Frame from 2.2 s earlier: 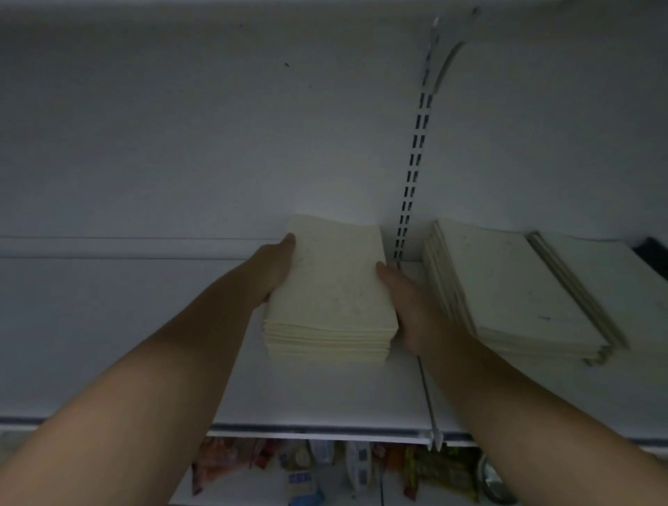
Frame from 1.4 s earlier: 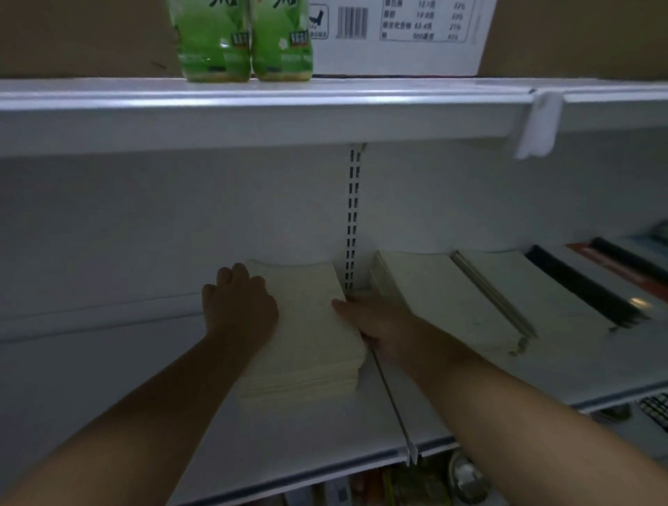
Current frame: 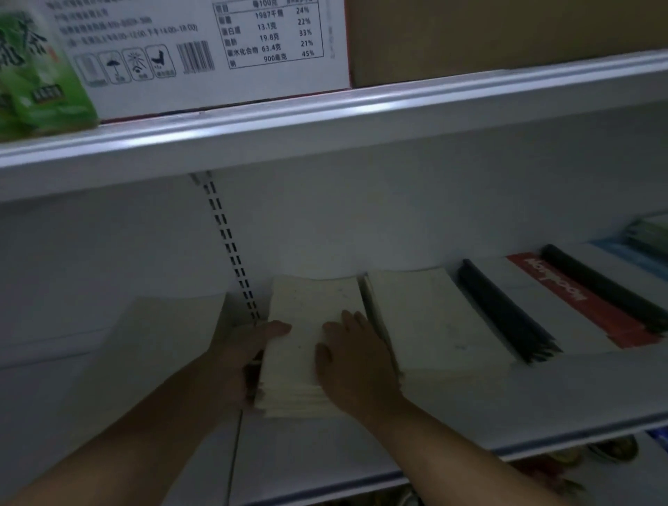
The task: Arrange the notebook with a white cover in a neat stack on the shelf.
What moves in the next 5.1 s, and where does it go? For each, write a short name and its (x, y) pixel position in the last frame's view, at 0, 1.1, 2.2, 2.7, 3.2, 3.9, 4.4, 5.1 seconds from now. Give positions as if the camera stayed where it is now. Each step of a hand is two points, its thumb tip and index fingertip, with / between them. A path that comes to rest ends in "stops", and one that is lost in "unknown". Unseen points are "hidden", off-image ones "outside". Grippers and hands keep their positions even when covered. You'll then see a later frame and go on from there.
stack of cream-white notebooks: (311, 342) (296, 361) hidden (296, 334) (296, 346) (299, 343) stops
left hand: (300, 326)/(296, 339) (260, 438)/(244, 347) unknown
right hand: (321, 341)/(326, 327) (307, 384)/(334, 326) unknown

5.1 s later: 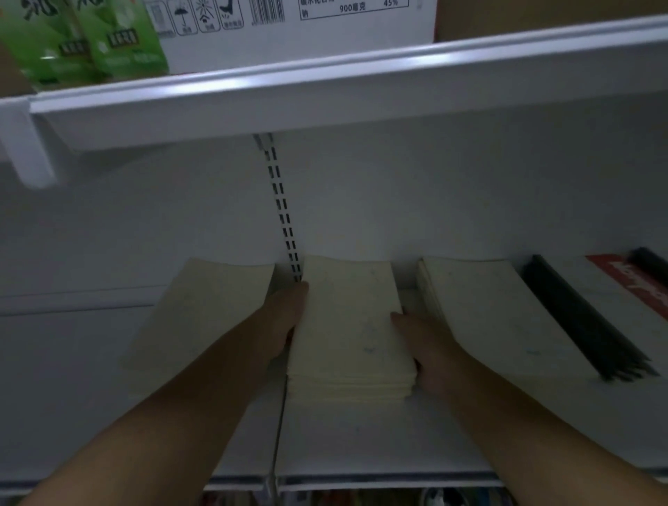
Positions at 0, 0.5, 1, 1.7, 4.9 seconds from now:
left hand: (310, 274)/(315, 294) (328, 286)/(330, 304) (297, 389)/(288, 363) (290, 395)/(293, 380) (326, 285)/(325, 281)
right hand: (388, 314)/(381, 318) (376, 313)/(370, 313) (381, 403)/(374, 331) (385, 391)/(387, 319) (387, 292)/(393, 300)

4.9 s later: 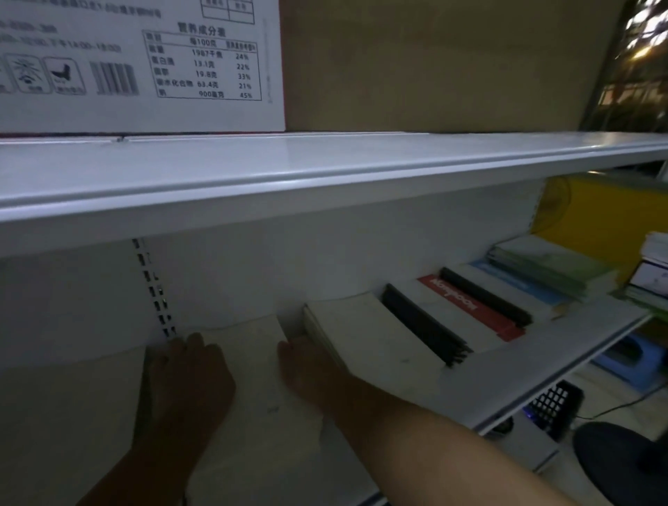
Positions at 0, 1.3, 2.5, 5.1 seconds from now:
stack of cream-white notebooks: (374, 342) (371, 344) (418, 339) (368, 348)
left hand: (218, 353)/(215, 348) (370, 329)/(362, 337) (431, 390)/(365, 342) (403, 354)/(353, 305)
right hand: (283, 344)/(288, 350) (376, 330)/(389, 302) (441, 356)/(422, 324) (399, 331)/(393, 337)

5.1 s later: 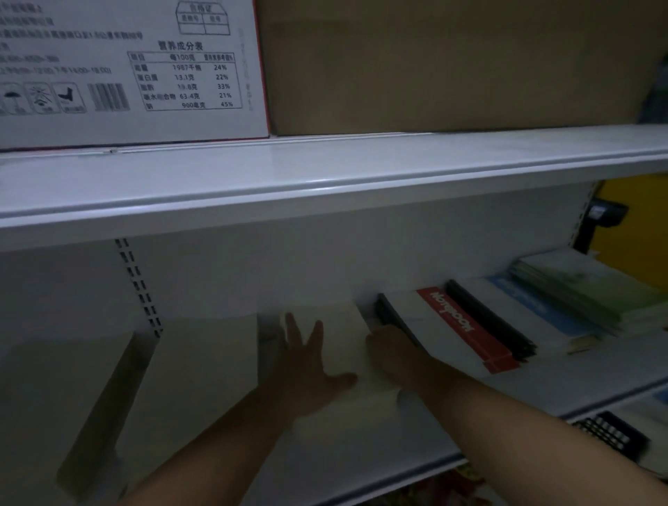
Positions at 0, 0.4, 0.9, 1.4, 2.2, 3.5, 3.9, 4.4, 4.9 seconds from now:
stack of white notebooks with red stripe: (444, 332) (423, 319) (444, 333) (448, 327) (477, 330) (441, 332) (440, 333) (443, 335) (446, 333)
left hand: (356, 373)/(319, 314) (455, 354)/(436, 335) (439, 316)/(437, 321) (448, 315)/(434, 316) (476, 349)/(423, 323) (457, 316)/(398, 321) (443, 393)/(422, 304) (442, 388)/(419, 300) (442, 391)/(427, 307)
right hand: (373, 346)/(370, 351) (444, 337)/(441, 320) (468, 337)/(457, 310) (469, 327)/(468, 301) (506, 320)/(495, 304) (459, 302)/(451, 300) (449, 301)/(437, 308) (454, 319)/(443, 326) (496, 377)/(454, 316)

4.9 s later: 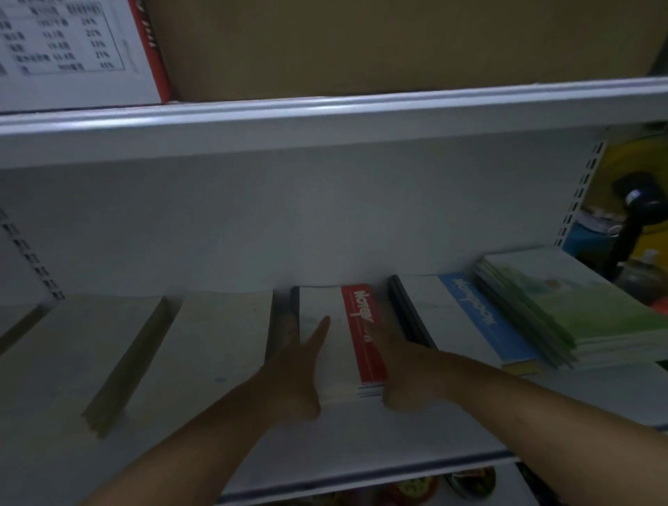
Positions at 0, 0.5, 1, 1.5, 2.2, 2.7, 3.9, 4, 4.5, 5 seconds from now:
stack of white notebooks with blue stripe: (461, 321) (461, 321) (461, 321) (461, 321) (438, 313) (451, 322) (501, 324) (496, 329) (506, 336) (524, 327)
left hand: (319, 405)/(326, 306) (316, 402)/(332, 307) (315, 312)/(306, 317) (313, 307)/(313, 316) (338, 286)/(333, 266) (448, 315)/(442, 316) (474, 348)/(442, 302) (473, 354)/(443, 311) (512, 340)/(451, 298) (439, 266)/(457, 242)
right hand: (386, 398)/(362, 320) (385, 390)/(362, 314) (374, 320)/(361, 325) (379, 322)/(361, 330) (388, 302)/(386, 281) (458, 334)/(458, 310) (504, 306)/(526, 294) (501, 315)/(524, 305) (524, 321)/(530, 317) (553, 260)/(561, 273)

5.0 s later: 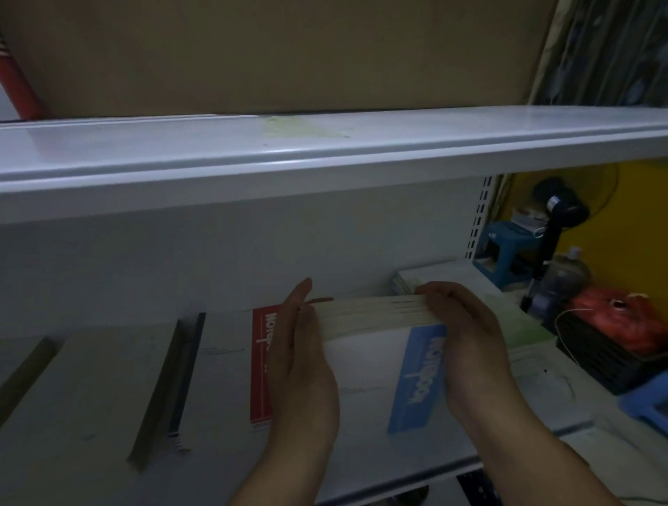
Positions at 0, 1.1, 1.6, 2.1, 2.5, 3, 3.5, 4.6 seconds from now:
stack of white notebooks with blue stripe: (378, 367) (363, 349) (353, 350) (343, 352) (343, 351) (337, 351) stops
stack of green illustrated notebooks: (485, 303) (485, 303) (485, 303) (485, 303) (485, 303) (474, 314) (454, 323) (448, 325)
left hand: (304, 304)/(319, 280) (223, 352)/(216, 361) unknown
right hand: (421, 289)/(419, 307) (372, 323)/(388, 350) unknown

